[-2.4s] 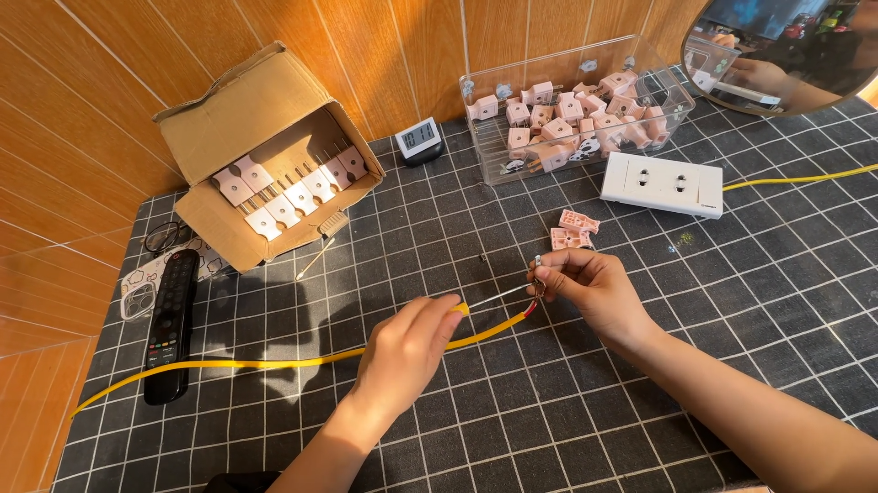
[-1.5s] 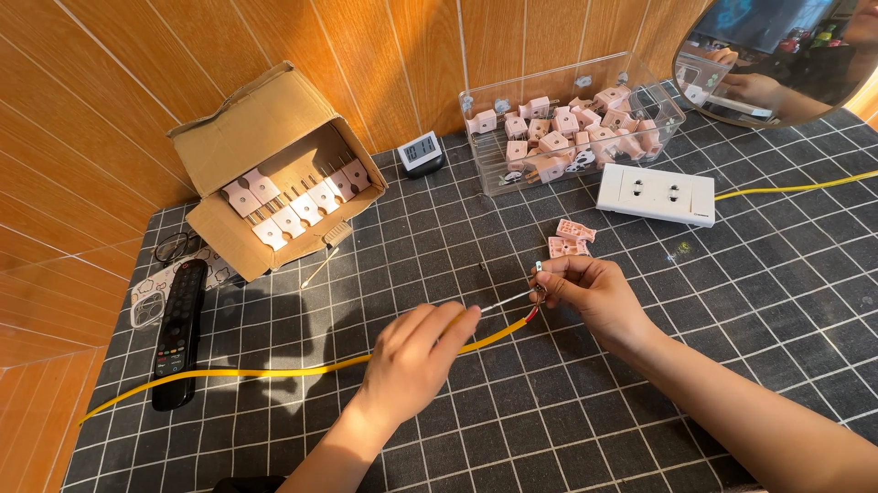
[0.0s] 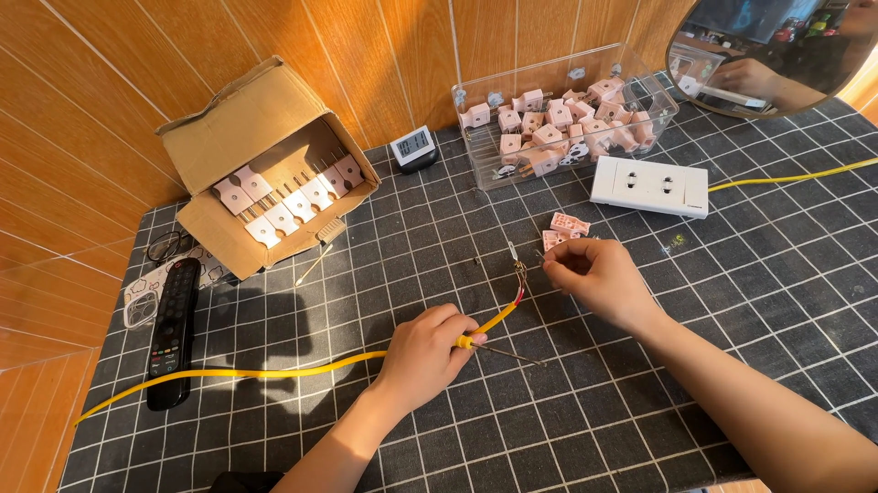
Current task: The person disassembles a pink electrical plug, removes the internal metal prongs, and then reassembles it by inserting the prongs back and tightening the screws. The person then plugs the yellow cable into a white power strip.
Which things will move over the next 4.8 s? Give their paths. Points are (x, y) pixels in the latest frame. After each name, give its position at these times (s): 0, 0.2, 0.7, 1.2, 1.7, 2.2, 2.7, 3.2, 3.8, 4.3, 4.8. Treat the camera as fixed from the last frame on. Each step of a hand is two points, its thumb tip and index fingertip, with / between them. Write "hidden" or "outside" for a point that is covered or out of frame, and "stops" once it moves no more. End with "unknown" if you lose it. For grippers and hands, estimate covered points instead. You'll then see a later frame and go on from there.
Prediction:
yellow and blue screwdriver: (469, 342) (470, 347) (470, 347) (470, 345) (467, 343) (468, 348) (463, 344) (458, 346) (451, 313) (463, 309) (458, 310)
left hand: (475, 342)/(475, 336) (479, 347)/(476, 341) (484, 345)/(476, 340) (476, 347)/(478, 340) (478, 343)/(475, 337) (481, 346)/(478, 342) (477, 340)/(474, 338) (473, 341)/(468, 334) (446, 315)/(451, 308) stops
right hand: (548, 269)/(545, 269) (542, 265)/(536, 266) (538, 272)/(533, 262) (537, 274)/(526, 264) (542, 269)/(531, 261) (537, 279)/(525, 268) (537, 277)/(525, 276) (537, 278)/(524, 274) (539, 285)/(528, 277) (531, 287)/(521, 281) (530, 286)/(520, 279)

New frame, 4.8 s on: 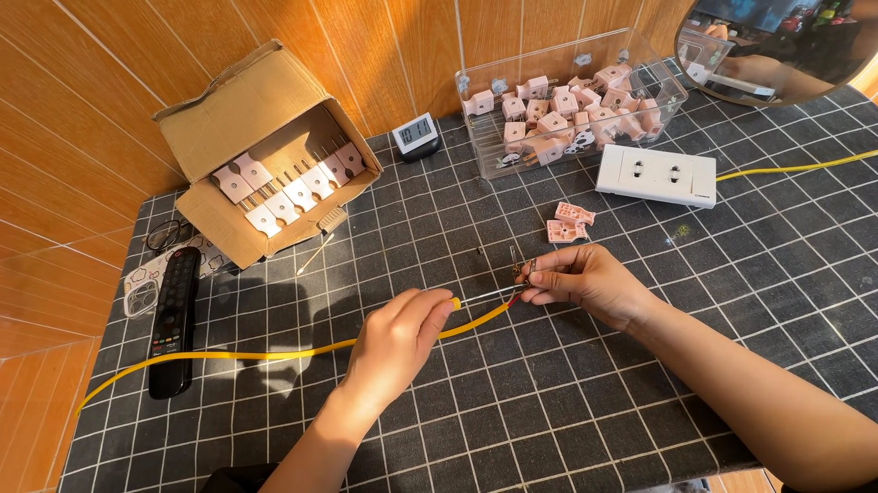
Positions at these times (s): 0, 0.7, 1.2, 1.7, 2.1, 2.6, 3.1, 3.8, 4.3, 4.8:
yellow and blue screwdriver: (457, 303) (458, 305) (459, 304) (463, 296) (436, 276) (411, 288) stops
yellow cable with metal prongs: (302, 353) (304, 356) (301, 357) (301, 357) (300, 356) (302, 356) (298, 355) (299, 375) (301, 380) (302, 389)
pink plug casing half: (575, 214) (575, 214) (575, 214) (575, 214) (575, 214) (567, 213) (578, 243) (550, 256) (527, 274) (523, 279)
left hand: (448, 306)/(454, 300) (451, 313)/(454, 297) (445, 315)/(464, 310) (451, 306)/(465, 293) (428, 294)/(436, 282) (471, 321)/(485, 311) (467, 320)/(480, 312) (482, 342)/(495, 322) (475, 336)/(494, 303) (478, 340)/(494, 300)
right hand: (530, 279)/(520, 271) (535, 281)/(523, 275) (535, 279)/(525, 276) (532, 269)/(522, 266) (524, 272)/(513, 269) (560, 243)/(556, 225) (566, 244)/(564, 238) (537, 261)/(529, 261) (520, 295)/(506, 268) (516, 285)/(497, 284)

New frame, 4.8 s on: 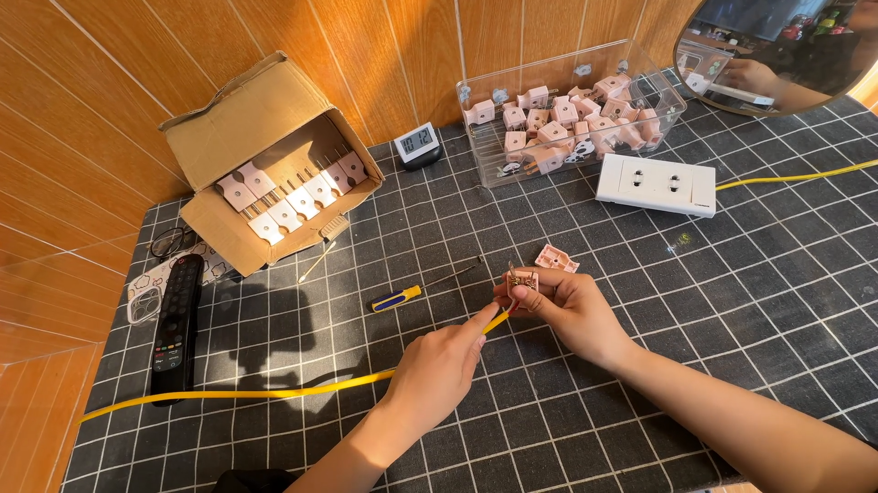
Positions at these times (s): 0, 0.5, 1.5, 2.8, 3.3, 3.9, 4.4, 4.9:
yellow cable with metal prongs: (305, 392) (304, 397) (303, 387) (235, 410) (297, 401) (301, 394) stops
pink plug casing half: (523, 283) (525, 279) (513, 297) (497, 331) (507, 316) (522, 301) stops
pink plug casing half: (556, 259) (556, 259) (556, 259) (563, 281) (475, 313) (465, 305) (464, 326) (520, 326)
left hand: (479, 344)/(495, 305) (478, 350)/(509, 309) (494, 339)/(498, 327) (542, 294)/(559, 271) (459, 328)/(467, 298) (462, 342)/(482, 320) (451, 345)/(465, 312) (512, 349)/(513, 307)
right hand: (516, 290)/(497, 288) (520, 285)/(505, 266) (509, 296)/(499, 312) (490, 335)/(484, 344) (500, 316)/(489, 321) (516, 297)/(506, 312) (512, 295)/(501, 309) (506, 299)/(495, 307)

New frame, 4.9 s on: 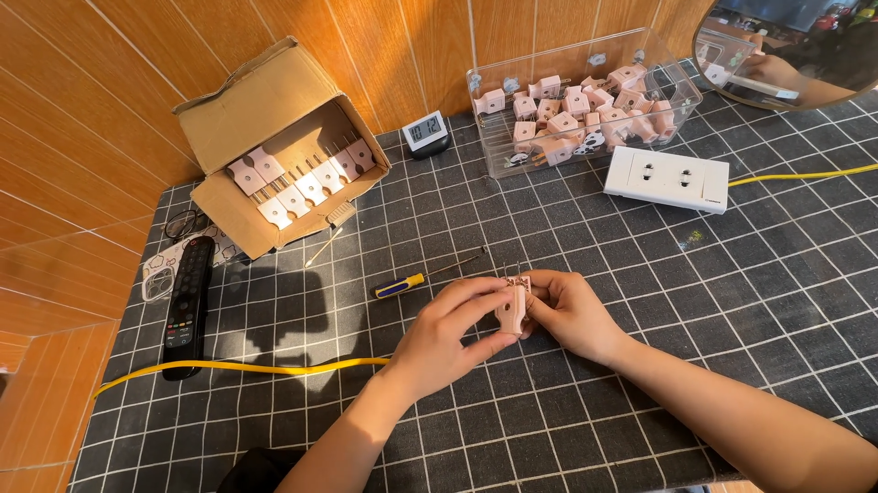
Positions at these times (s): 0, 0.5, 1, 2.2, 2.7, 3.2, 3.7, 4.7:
pink plug casing half: (524, 293) (521, 291) (527, 290) (500, 375) (496, 378) (500, 376) (521, 319) (528, 295)
pink plug casing half: (510, 310) (512, 295) (517, 290) (491, 372) (488, 377) (492, 375) (511, 320) (516, 295)
left hand: (512, 337)/(515, 296) (508, 323)/(513, 289) (514, 318)/(522, 286) (483, 297)/(493, 259) (479, 310)/(496, 265) (481, 308)/(489, 304) (487, 316)/(490, 314) (519, 305)/(512, 279)
right hand: (509, 288)/(498, 296) (517, 310)/(493, 282) (502, 305)/(499, 281) (496, 377)/(480, 358) (493, 384)/(476, 363) (496, 386)/(478, 363) (505, 348)/(496, 329) (508, 319)/(502, 301)

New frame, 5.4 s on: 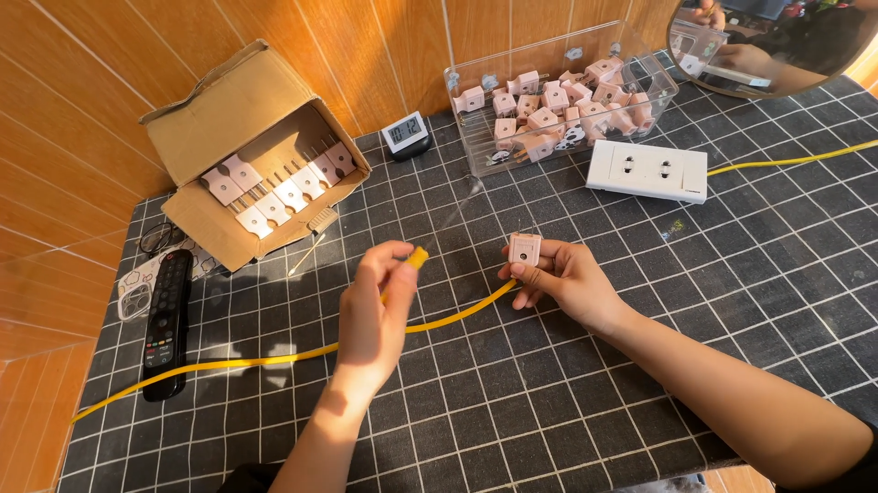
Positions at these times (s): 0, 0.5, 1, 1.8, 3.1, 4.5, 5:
yellow and blue screwdriver: (418, 257) (455, 298) (458, 293) (464, 296) (462, 292) (464, 290) (421, 273)
left hand: (405, 267)/(408, 249) (452, 297)/(452, 293) (451, 292)/(450, 293) (475, 307)/(459, 277) (460, 299)/(447, 278) (464, 298)/(458, 279) (418, 281)/(420, 269)
right hand: (509, 266)/(503, 263) (513, 265)/(505, 262) (510, 267)/(505, 266) (511, 273)/(511, 273) (512, 271)/(511, 273) (511, 269)/(513, 277) (509, 261)/(507, 247)

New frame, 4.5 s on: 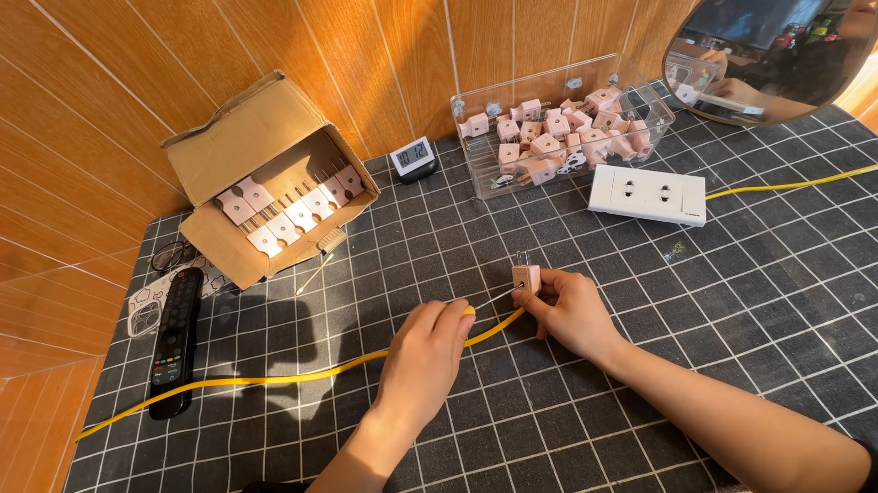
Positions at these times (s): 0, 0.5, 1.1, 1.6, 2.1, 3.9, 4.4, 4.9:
yellow and blue screwdriver: (469, 312) (426, 295) (417, 304) stops
yellow cable with metal prongs: (305, 377) (303, 379) (307, 399) (293, 424) (284, 420) (296, 376) stops
pink plug casing half: (535, 279) (531, 282) (545, 302) (503, 335) (500, 339) (490, 324) stops
pink plug casing half: (521, 279) (520, 282) (537, 300) (492, 334) (491, 338) (483, 326) stops
white power strip: (648, 194) (648, 194) (648, 194) (648, 194) (632, 202) (503, 325) stops
black remote control: (176, 342) (176, 342) (176, 342) (176, 342) (176, 342) (176, 342) (86, 330) (44, 387)
left hand: (469, 320)/(463, 301) (423, 303)/(426, 290) (518, 363)/(518, 315) (508, 359)/(498, 327) (502, 360)/(497, 325) (143, 313)/(140, 318) (118, 316)/(76, 325) outside/(2, 394)
right hand: (516, 292)/(518, 300) (513, 284)/(511, 269) (551, 291)/(519, 300) (544, 264)/(546, 250) (612, 236)/(649, 185) (511, 370)/(486, 277) (513, 369)/(483, 280) (516, 364)/(486, 282)

